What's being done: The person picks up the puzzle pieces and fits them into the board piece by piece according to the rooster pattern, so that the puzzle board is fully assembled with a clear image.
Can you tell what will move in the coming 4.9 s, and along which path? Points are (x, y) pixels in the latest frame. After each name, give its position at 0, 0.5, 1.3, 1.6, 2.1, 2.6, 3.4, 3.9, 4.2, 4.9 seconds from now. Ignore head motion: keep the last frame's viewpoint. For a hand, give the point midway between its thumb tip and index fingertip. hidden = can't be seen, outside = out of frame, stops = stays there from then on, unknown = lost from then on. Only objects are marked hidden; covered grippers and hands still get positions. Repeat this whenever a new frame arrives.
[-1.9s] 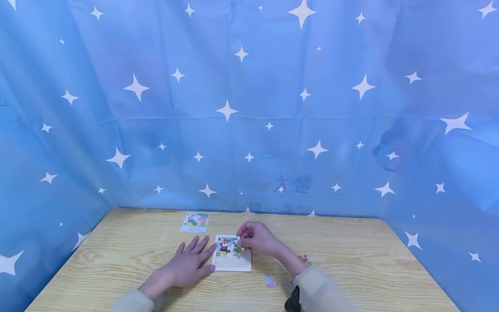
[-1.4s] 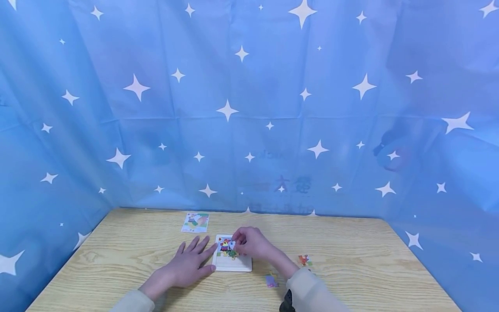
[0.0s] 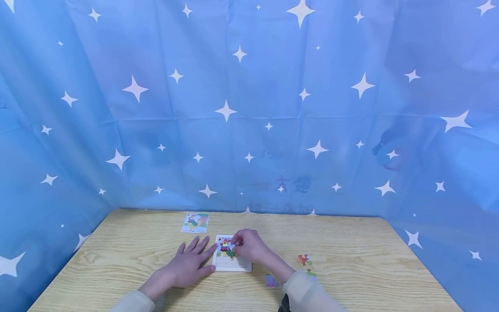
right hand: (238, 249) (238, 248) (239, 252) (238, 252) (237, 253) (240, 249) (293, 246) (311, 259) (312, 261) (308, 258)

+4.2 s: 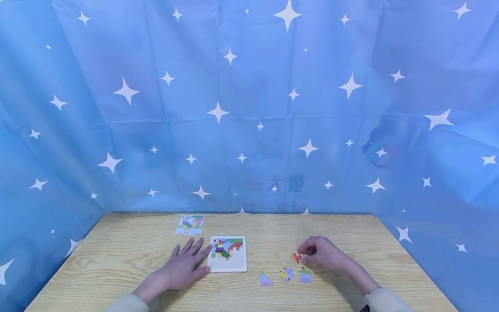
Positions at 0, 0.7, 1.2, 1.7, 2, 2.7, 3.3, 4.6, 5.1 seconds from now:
red-orange rooster tail puzzle piece: (298, 257) (292, 254) (263, 249) (239, 249) (236, 250) stops
right hand: (305, 258) (301, 256) (272, 250) (248, 250) (245, 251) (244, 252) (241, 251) (253, 248) (271, 260)

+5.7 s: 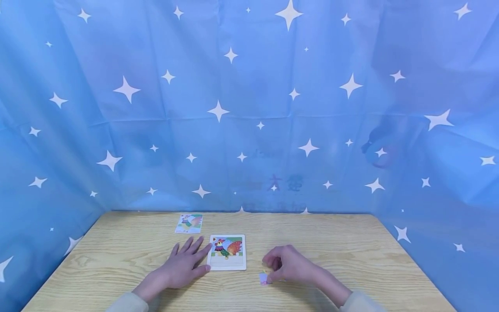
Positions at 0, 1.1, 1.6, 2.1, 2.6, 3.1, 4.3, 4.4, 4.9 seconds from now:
lavender and pink corner puzzle piece: (264, 278) (265, 277) (262, 274) (235, 258) (219, 258) (215, 258) stops
right hand: (271, 273) (270, 277) (268, 271) (241, 254) (227, 254) (223, 256) (221, 260) stops

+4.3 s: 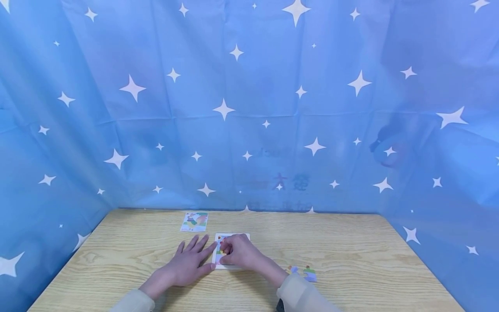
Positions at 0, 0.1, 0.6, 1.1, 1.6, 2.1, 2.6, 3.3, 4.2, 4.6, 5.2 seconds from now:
yellow and lavender rooster legs puzzle piece: (293, 270) (293, 270) (293, 270) (293, 270) (293, 270) (293, 270) (293, 270) (293, 274) (285, 265) (266, 255) (238, 256)
right hand: (226, 259) (226, 260) (226, 262) (226, 262) (246, 248) (279, 251) (295, 268) (299, 274) (293, 264) (274, 253) (246, 254)

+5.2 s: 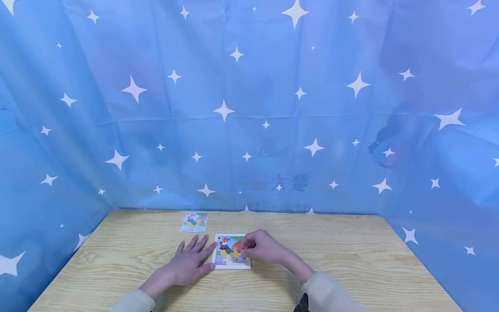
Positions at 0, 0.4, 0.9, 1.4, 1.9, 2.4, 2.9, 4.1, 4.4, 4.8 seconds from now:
right hand: (246, 254) (240, 257) (237, 257) (236, 260) (235, 261) (238, 260) (266, 255) (313, 273) stops

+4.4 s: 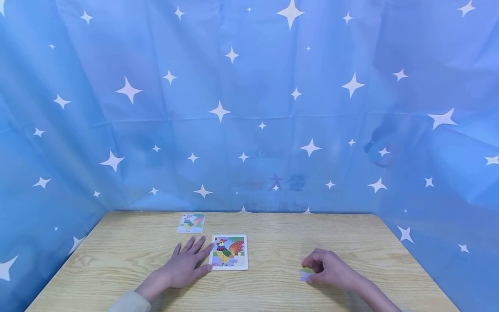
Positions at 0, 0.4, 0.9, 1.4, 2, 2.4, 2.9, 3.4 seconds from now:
green and lavender corner puzzle piece: (306, 274) (306, 276) (290, 270) (260, 258) (239, 258) stops
right hand: (309, 274) (310, 274) (296, 264) (267, 252) (247, 253) (245, 259) stops

